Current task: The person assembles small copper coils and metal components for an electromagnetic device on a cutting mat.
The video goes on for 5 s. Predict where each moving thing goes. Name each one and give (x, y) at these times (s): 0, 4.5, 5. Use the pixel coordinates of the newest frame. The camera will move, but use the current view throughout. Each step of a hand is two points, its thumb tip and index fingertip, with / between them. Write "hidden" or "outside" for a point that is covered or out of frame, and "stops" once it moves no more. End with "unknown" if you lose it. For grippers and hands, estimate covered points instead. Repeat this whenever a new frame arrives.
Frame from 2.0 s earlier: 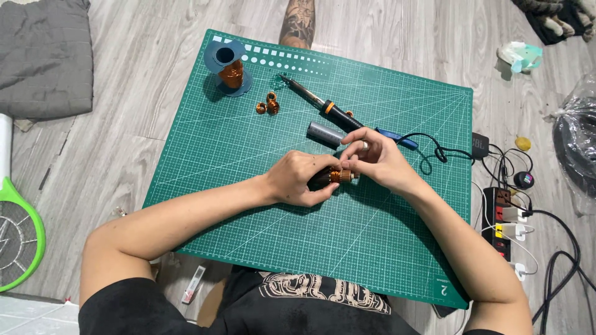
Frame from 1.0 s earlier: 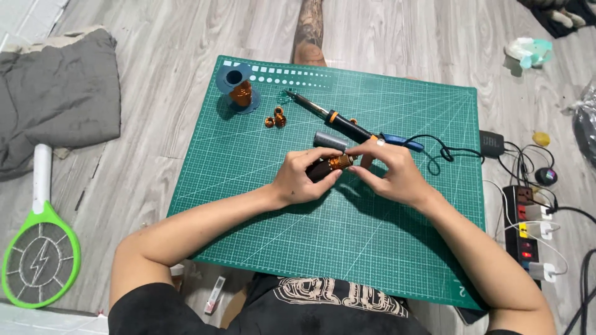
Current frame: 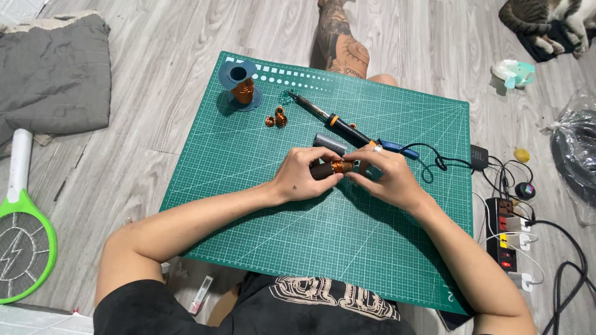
right hand: (349, 179)/(346, 157) (475, 326)/(471, 322) (469, 255)/(467, 258)

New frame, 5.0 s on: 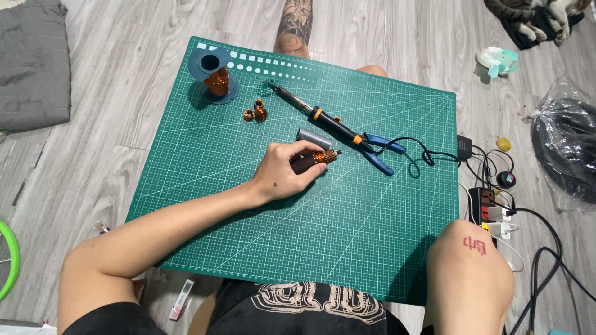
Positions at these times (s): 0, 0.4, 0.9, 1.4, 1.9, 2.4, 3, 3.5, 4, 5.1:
right hand: (454, 249)/(452, 251) (436, 252)/(435, 258) (432, 248)/(430, 255) (432, 246)/(432, 250) (430, 248)/(428, 254) (425, 248)/(423, 255) (413, 245)/(410, 249) (361, 192)/(368, 177) (332, 164)/(326, 145) (325, 173)/(325, 154)

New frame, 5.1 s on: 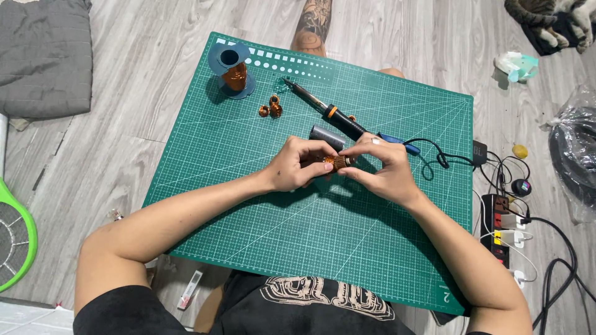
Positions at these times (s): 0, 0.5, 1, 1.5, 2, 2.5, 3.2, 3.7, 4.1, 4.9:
copper-wound motor armature: (325, 163) (331, 171) (334, 213) (332, 212) (333, 200) (332, 193) (328, 194) (331, 189) (330, 187) (331, 181)
left hand: (331, 164)/(338, 162) (342, 188)/(350, 164) (346, 227)/(348, 205) (347, 227)/(347, 204) (346, 213)/(347, 197) (344, 205)/(347, 192) (333, 175)/(342, 192) (334, 178)/(344, 188) (334, 175)/(344, 184) (333, 174)/(342, 178)
right hand: (342, 172)/(342, 153) (349, 184)/(353, 163) (363, 224)/(359, 196) (361, 222)/(356, 195) (358, 214)/(357, 187) (353, 208)/(354, 185) (352, 195)/(352, 177) (351, 193)/(350, 172) (351, 190)/(349, 169) (349, 184)/(346, 164)

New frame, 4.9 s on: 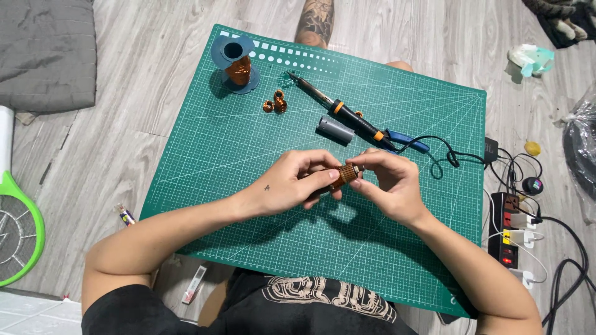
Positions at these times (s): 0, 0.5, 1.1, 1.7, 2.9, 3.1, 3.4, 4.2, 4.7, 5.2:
copper-wound motor armature: (333, 181) (328, 159) (329, 160) (329, 161) (323, 157) (323, 157) (323, 158) (328, 161) (326, 161) (330, 164)
left hand: (335, 173)/(345, 177) (333, 168)/(332, 151) (334, 169)/(331, 152) (333, 169)/(331, 151) (330, 161)/(331, 150) (329, 161)/(331, 152) (331, 161)/(332, 153) (335, 168)/(336, 147) (335, 171)/(331, 142) (335, 172)/(331, 156)
right hand: (353, 183)/(349, 163) (345, 171)/(342, 149) (343, 170)/(341, 153) (343, 170)/(341, 153) (345, 166)/(347, 148) (345, 167)/(346, 147) (344, 169)/(344, 150) (345, 169)/(341, 147) (345, 169)/(340, 157) (350, 168)/(345, 161)

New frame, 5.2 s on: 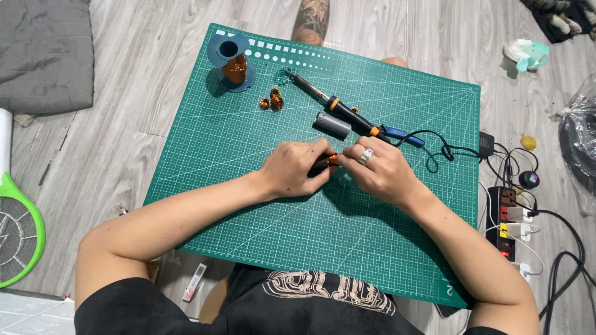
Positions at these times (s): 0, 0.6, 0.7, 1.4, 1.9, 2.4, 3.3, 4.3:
copper-wound motor armature: (326, 161) (330, 171) (330, 172) (335, 174) (330, 170) (325, 149) (323, 149) (325, 154)
left hand: (331, 168)/(327, 152) (331, 180)/(329, 161) (330, 182)/(331, 163) (333, 180)/(329, 170) (334, 180)/(338, 157) (336, 160)/(335, 139) (324, 139)/(336, 148) (322, 134)/(339, 149)
right hand: (346, 164)/(341, 157) (351, 156)/(345, 151) (350, 157)/(346, 153) (344, 164)/(339, 159) (345, 155)/(340, 152) (346, 151)/(341, 149) stops

